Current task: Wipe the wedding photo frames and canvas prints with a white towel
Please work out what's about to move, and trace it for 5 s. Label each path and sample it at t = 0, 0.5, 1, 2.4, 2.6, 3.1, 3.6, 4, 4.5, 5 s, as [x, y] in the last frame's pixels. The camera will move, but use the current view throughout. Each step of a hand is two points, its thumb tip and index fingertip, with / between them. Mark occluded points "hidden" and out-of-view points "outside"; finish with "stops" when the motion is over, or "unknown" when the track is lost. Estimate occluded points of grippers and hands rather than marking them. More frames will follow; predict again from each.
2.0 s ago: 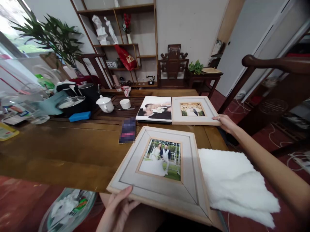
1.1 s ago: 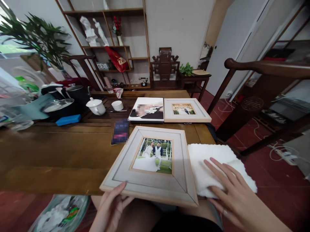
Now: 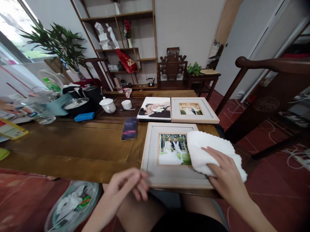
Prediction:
white towel: [215, 155] [217, 156] [217, 155] [204, 126] [200, 133] [198, 154] [191, 159] [201, 128] [206, 143] [192, 173]
left hand: [145, 174]/[146, 176] [153, 147]/[157, 139] [155, 150]/[160, 139] [153, 146]/[162, 139] [154, 147]/[162, 139] [156, 146]/[161, 137] stops
right hand: [215, 170]/[205, 169] [217, 173]/[207, 172] [218, 172]/[206, 170] [205, 138]/[198, 139] [198, 142]/[190, 139] [195, 171]/[185, 165] [194, 176]/[182, 173] [199, 141]/[189, 138] [206, 157]/[192, 152] [183, 192]/[174, 184]

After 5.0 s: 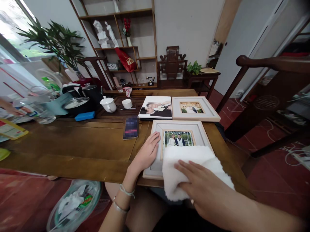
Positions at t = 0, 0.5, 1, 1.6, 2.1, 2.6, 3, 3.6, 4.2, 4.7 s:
white towel: [194, 171] [188, 170] [203, 142] [203, 125] [186, 169] [183, 158] [178, 119] [201, 126] [170, 125] [200, 150]
right hand: [186, 188]/[177, 181] [180, 196]/[176, 192] [201, 156]/[191, 153] [200, 136]/[189, 131] [186, 187]/[175, 182] [177, 178]/[168, 171] [180, 132]/[168, 128] [205, 136]/[191, 135] [173, 134]/[162, 132] [201, 167]/[186, 161]

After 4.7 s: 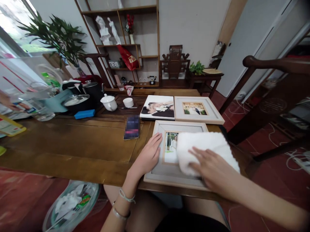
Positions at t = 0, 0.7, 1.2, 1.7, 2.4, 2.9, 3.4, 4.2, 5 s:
white towel: [205, 153] [207, 136] [214, 129] [205, 168] [198, 178] [216, 139] [204, 154] [205, 160] [203, 145]
right hand: [207, 172]/[190, 164] [208, 150]/[194, 146] [213, 141]/[198, 137] [209, 189]/[185, 179] [208, 203]/[187, 201] [216, 155]/[202, 151] [203, 173]/[188, 165] [204, 179]/[190, 175] [201, 158]/[186, 155]

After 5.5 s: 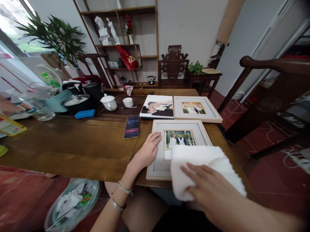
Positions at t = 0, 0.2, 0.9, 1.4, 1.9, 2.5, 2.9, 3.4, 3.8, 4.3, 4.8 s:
white towel: [204, 171] [226, 149] [215, 153] [205, 168] [203, 141] [199, 133] [196, 159] [192, 167] [177, 109] [194, 128] [170, 127]
right hand: [196, 195]/[189, 192] [219, 161]/[207, 159] [215, 169]/[199, 163] [201, 191]/[187, 183] [200, 159]/[189, 154] [195, 149]/[184, 143] [197, 175]/[184, 170] [191, 187]/[178, 184] [181, 122]/[167, 117] [202, 135]/[186, 136] [174, 133]/[163, 132]

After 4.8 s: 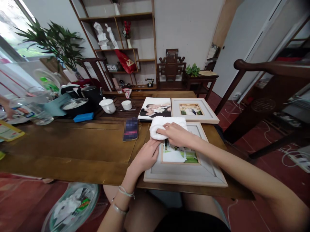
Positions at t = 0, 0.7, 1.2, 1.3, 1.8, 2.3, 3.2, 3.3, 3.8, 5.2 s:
white towel: [168, 128] [207, 159] [208, 129] [203, 133] [202, 175] [200, 139] [202, 165] [202, 178] [197, 133] [197, 143]
right hand: [172, 135]/[161, 134] [208, 178]/[187, 170] [215, 139]/[196, 132] [208, 142]/[190, 136] [212, 193]/[188, 189] [202, 154]/[187, 149] [201, 187]/[183, 176] [201, 207]/[183, 195] [185, 147]/[180, 143] [196, 166]/[183, 161]

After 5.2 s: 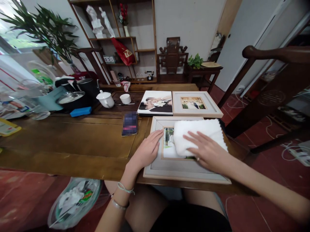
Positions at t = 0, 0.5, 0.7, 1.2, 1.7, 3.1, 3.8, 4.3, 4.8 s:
white towel: [200, 138] [193, 168] [191, 161] [182, 149] [178, 168] [200, 120] [201, 130] [192, 164] [195, 121]
right hand: [198, 162]/[185, 157] [196, 192]/[177, 185] [199, 183]/[181, 178] [171, 171]/[163, 161] [160, 190]/[159, 180] [203, 132]/[188, 130] [197, 146]/[183, 137] [189, 194]/[172, 180] [192, 136]/[179, 128]

